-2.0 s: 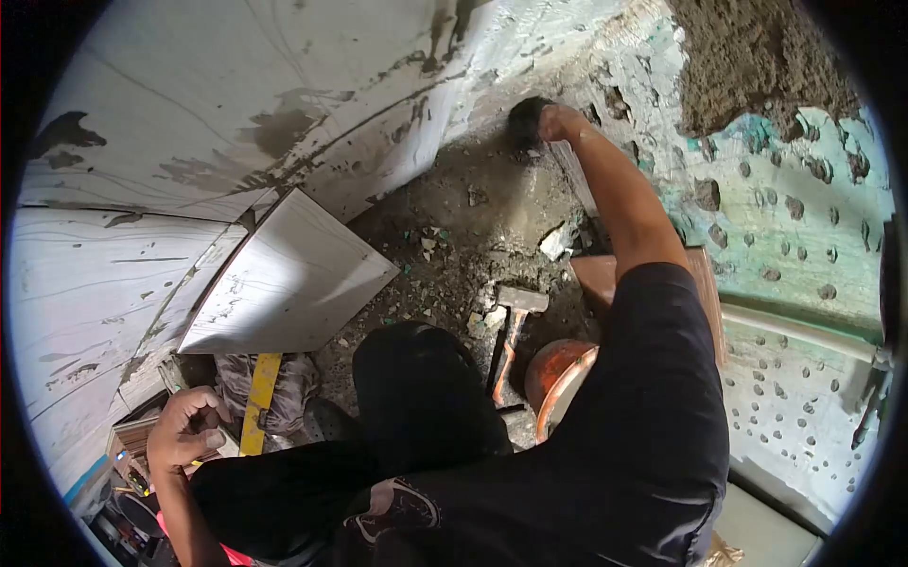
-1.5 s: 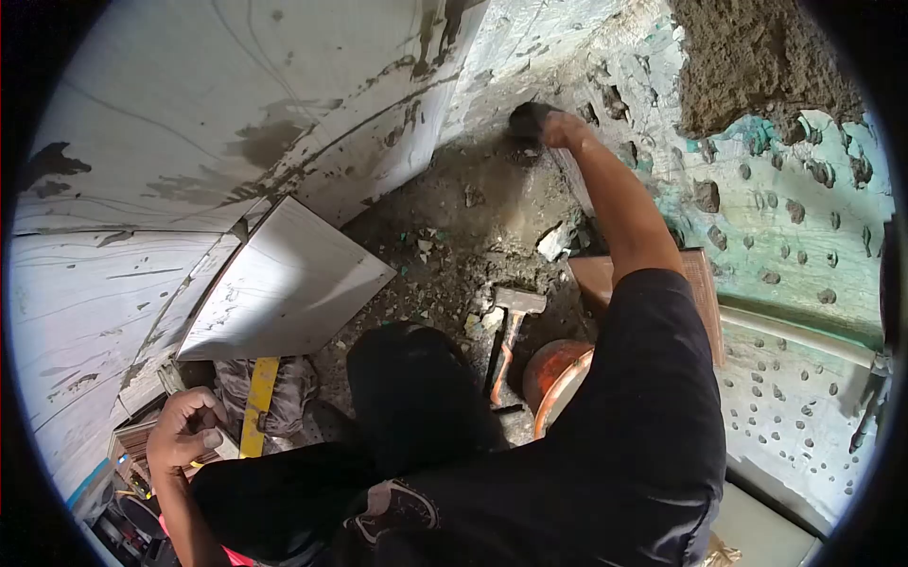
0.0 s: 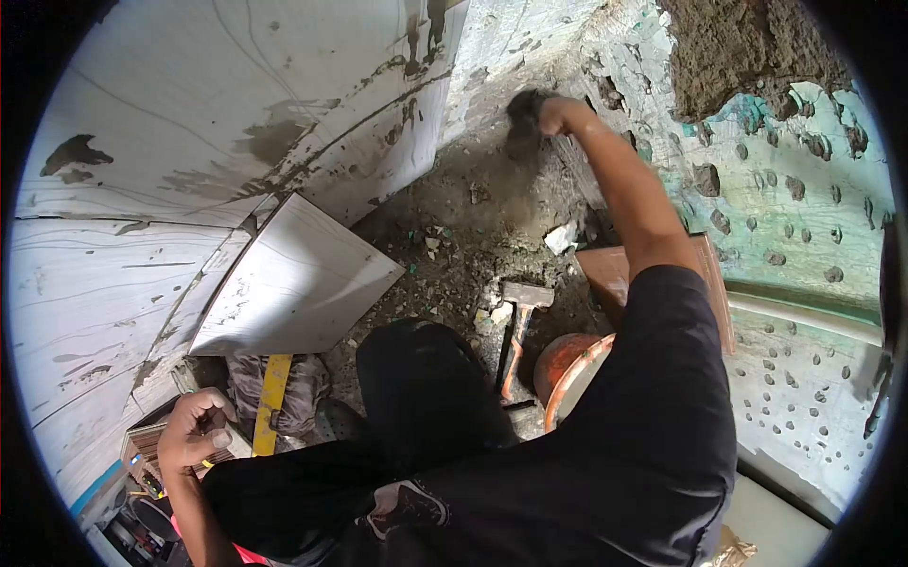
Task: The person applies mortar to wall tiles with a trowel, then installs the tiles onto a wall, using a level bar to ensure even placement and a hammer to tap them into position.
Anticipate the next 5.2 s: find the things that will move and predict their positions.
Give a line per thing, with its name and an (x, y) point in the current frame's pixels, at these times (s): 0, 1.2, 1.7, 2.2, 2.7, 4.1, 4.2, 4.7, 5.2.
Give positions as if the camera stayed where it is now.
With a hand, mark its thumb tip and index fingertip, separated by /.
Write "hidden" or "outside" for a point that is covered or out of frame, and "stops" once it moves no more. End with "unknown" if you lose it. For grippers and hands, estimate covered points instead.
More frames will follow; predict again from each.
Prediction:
white ceramic tile with brown back: (295, 283) (289, 290) (326, 307) (522, 128) (521, 93) (483, 78) stops
dark flat scraper shard: (525, 120) (531, 239) stops
left hand: (232, 438)/(225, 420) (217, 358)/(189, 335) (277, 387)/(263, 375) (563, 165)/(532, 131) (547, 85)/(553, 61) (507, 52)/(501, 39) (507, 54)/(502, 38) (502, 54)/(497, 35) (501, 45)/(497, 33)
right hand: (542, 135)/(551, 130) (395, 255)/(405, 211) (372, 279)/(368, 253) (532, 197)/(504, 197) (511, 138)/(495, 142) (494, 127)/(479, 134) stops

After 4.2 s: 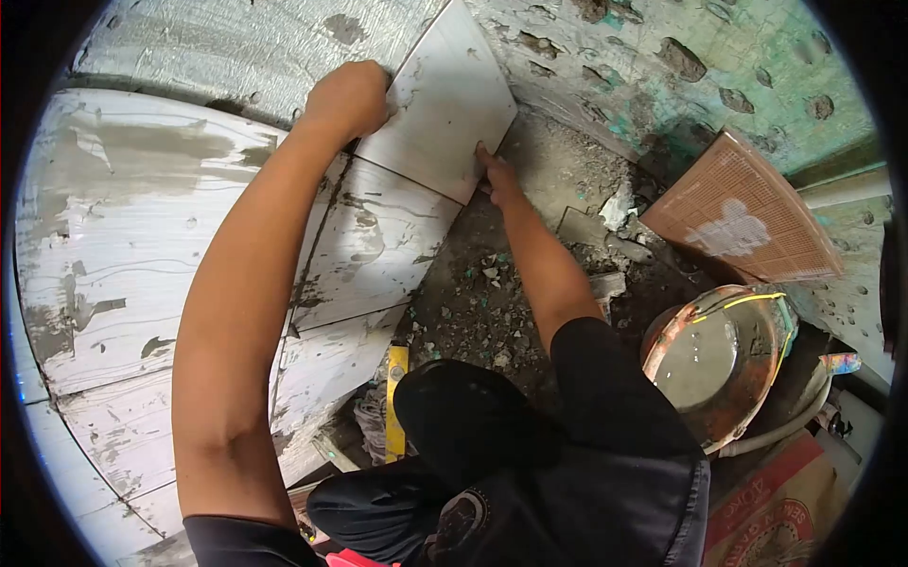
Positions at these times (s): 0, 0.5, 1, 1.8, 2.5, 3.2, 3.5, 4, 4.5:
white ceramic tile with brown back: (444, 108) (443, 109) (441, 109) (441, 112) (441, 113) (442, 112) (442, 104) (470, 102) (523, 215)
left hand: (384, 106)/(373, 96) (384, 107)/(370, 95) (374, 104)/(368, 95) (383, 106)/(369, 96) (388, 107)/(373, 96) (386, 106)/(374, 95) (375, 100)/(372, 96) (403, 115)/(397, 111) (371, 286)/(376, 246)
right hand: (479, 143)/(482, 152) (479, 142)/(488, 155) (478, 142)/(484, 154) (476, 142)/(484, 156) (478, 143)/(483, 156) (479, 141)/(485, 152) (478, 141)/(487, 153) (497, 149)/(493, 157) (539, 218)/(504, 215)

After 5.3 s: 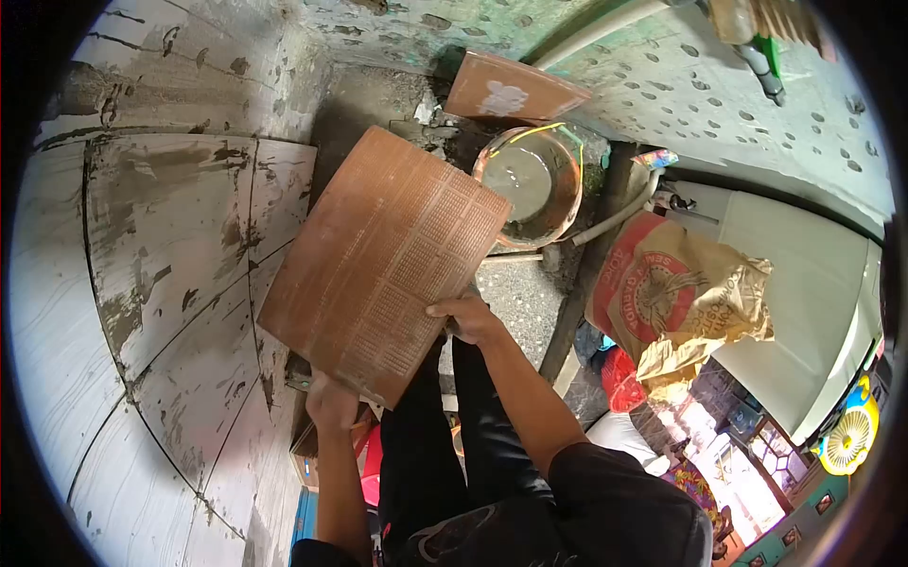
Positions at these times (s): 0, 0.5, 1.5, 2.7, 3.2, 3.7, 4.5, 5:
white ceramic tile with brown back: (383, 262) (379, 295) (353, 325) (356, 319) (340, 328) (368, 361) (464, 369) (471, 361)
orange mortar bucket with yellow handle: (529, 184) (529, 184) (529, 184) (525, 188) (518, 205) stops
short dark metal chisel: hidden (503, 250) (484, 258) (514, 283) stops
left hand: (318, 375)/(325, 340) (350, 392)/(348, 361) (337, 404)/(326, 384) (339, 394)/(331, 372) (330, 398)/(322, 383) (381, 412)/(375, 398) (472, 445)/(476, 441) (493, 417)/(499, 413)
right hand: (430, 309)/(419, 285) (511, 343)/(507, 339) (487, 247)/(499, 245) (547, 233)/(536, 237) (506, 281)/(503, 284) (501, 362)/(498, 361) (492, 383)/(490, 365) (485, 375)/(489, 356)

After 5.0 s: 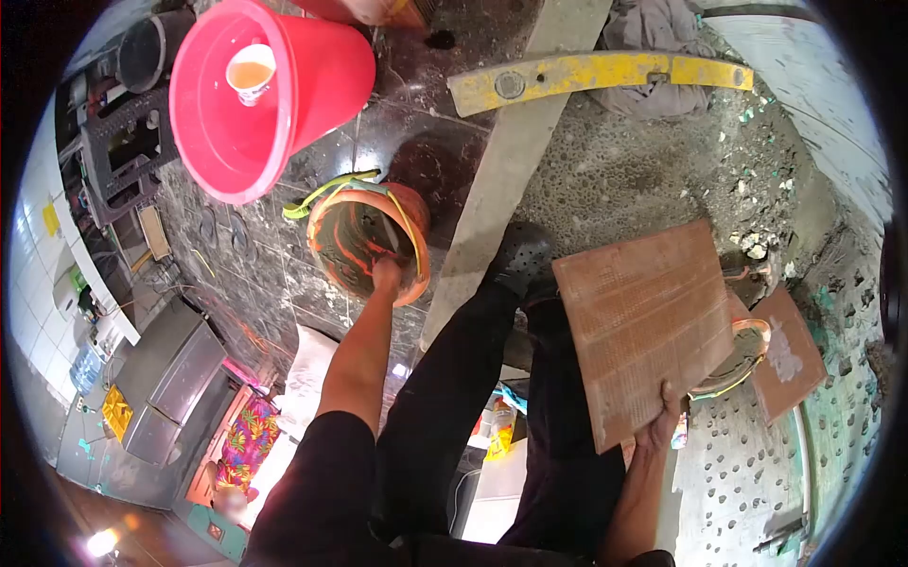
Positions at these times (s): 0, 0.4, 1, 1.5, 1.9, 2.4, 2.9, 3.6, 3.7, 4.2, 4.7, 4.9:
white ceramic tile with brown back: (645, 326) (628, 353) (744, 417) (782, 441) (765, 433) (775, 416) (848, 332) (830, 220) (834, 220) (831, 201) (822, 189) (822, 189)
mortar trowel: (376, 234) (379, 322) hidden hidden hidden hidden (683, 425) (665, 430) (671, 435) (685, 454) (645, 566) outside
left hand: (394, 255)/(395, 259) (358, 399)/(365, 374) (743, 520)/(741, 476) (779, 520)/(779, 493) (769, 522)/(772, 492) (767, 525)/(773, 487) (866, 398)/(872, 351) (855, 231)/(851, 207) (860, 232)/(856, 204) (861, 200)/(862, 170) (802, 377)/(813, 367) (649, 543)/(675, 531)
right hand: (667, 387)/(658, 363) (662, 445)/(658, 415) (733, 512)/(735, 477) (757, 508)/(760, 477) (745, 489)/(778, 470) (737, 493)/(770, 477) (677, 442)/(669, 428) (657, 455)/(646, 440) (663, 457)/(654, 447) (678, 477)/(670, 460) outside outside

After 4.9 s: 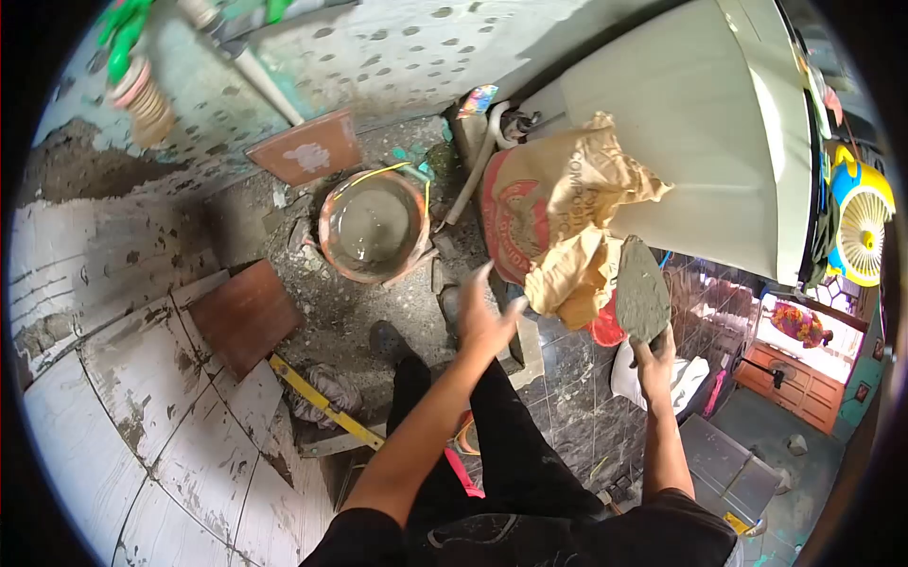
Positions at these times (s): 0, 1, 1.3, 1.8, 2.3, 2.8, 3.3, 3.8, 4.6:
mortar trowel: (641, 293) (559, 264) (542, 246) (524, 227) (511, 237) (500, 246) (507, 241) (515, 236) (599, 259)
brown paper cement bag: (567, 213) (546, 228) (535, 233) (538, 225) (535, 228) (531, 230) (526, 218) (530, 227) (526, 216)
left hand: (513, 299)/(483, 267) (527, 233)/(506, 225) (510, 247)/(495, 237) (522, 207)/(509, 200) (500, 215)/(485, 213) (479, 222)/(478, 214) (494, 210)/(483, 197) (472, 219)/(466, 212) (376, 332)/(365, 324)
right hand: (633, 339)/(642, 319) (563, 271)/(568, 282) (554, 234)/(555, 239) (530, 246)/(522, 258) (504, 256)/(504, 261) (497, 251)/(496, 250) (492, 213)/(493, 218) (514, 241)/(519, 247) (615, 307)/(621, 318)

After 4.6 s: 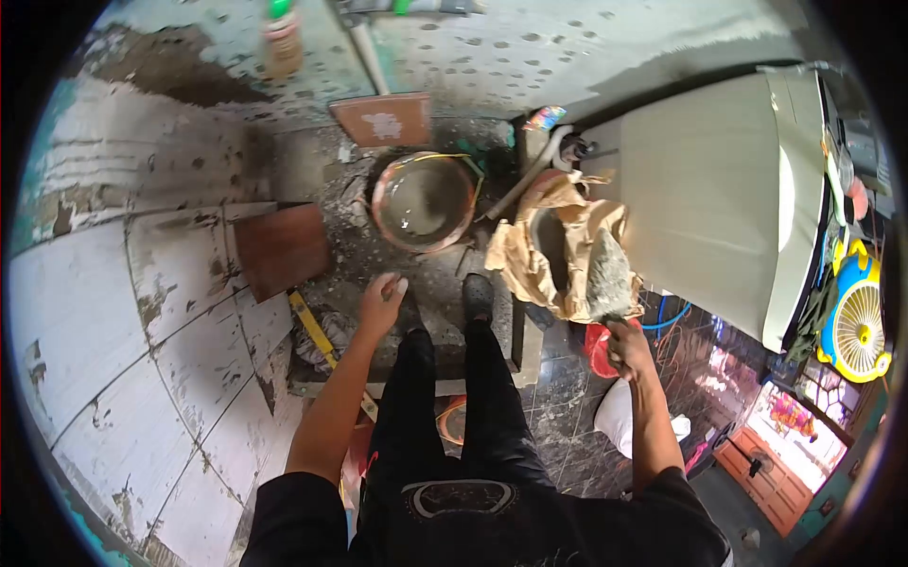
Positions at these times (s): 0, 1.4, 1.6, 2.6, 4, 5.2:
mortar trowel: (609, 279) (440, 204) (442, 205) (417, 223) (419, 205) (409, 199)
left hand: (404, 284)/(396, 277) (355, 409)/(358, 413) (355, 407)/(357, 411) (367, 413)/(370, 415) stops
right hand: (612, 324)/(614, 335) (455, 226)/(458, 234) (457, 230)/(463, 230) (428, 229)/(428, 203) (445, 211)/(448, 196) (431, 207)/(430, 198)

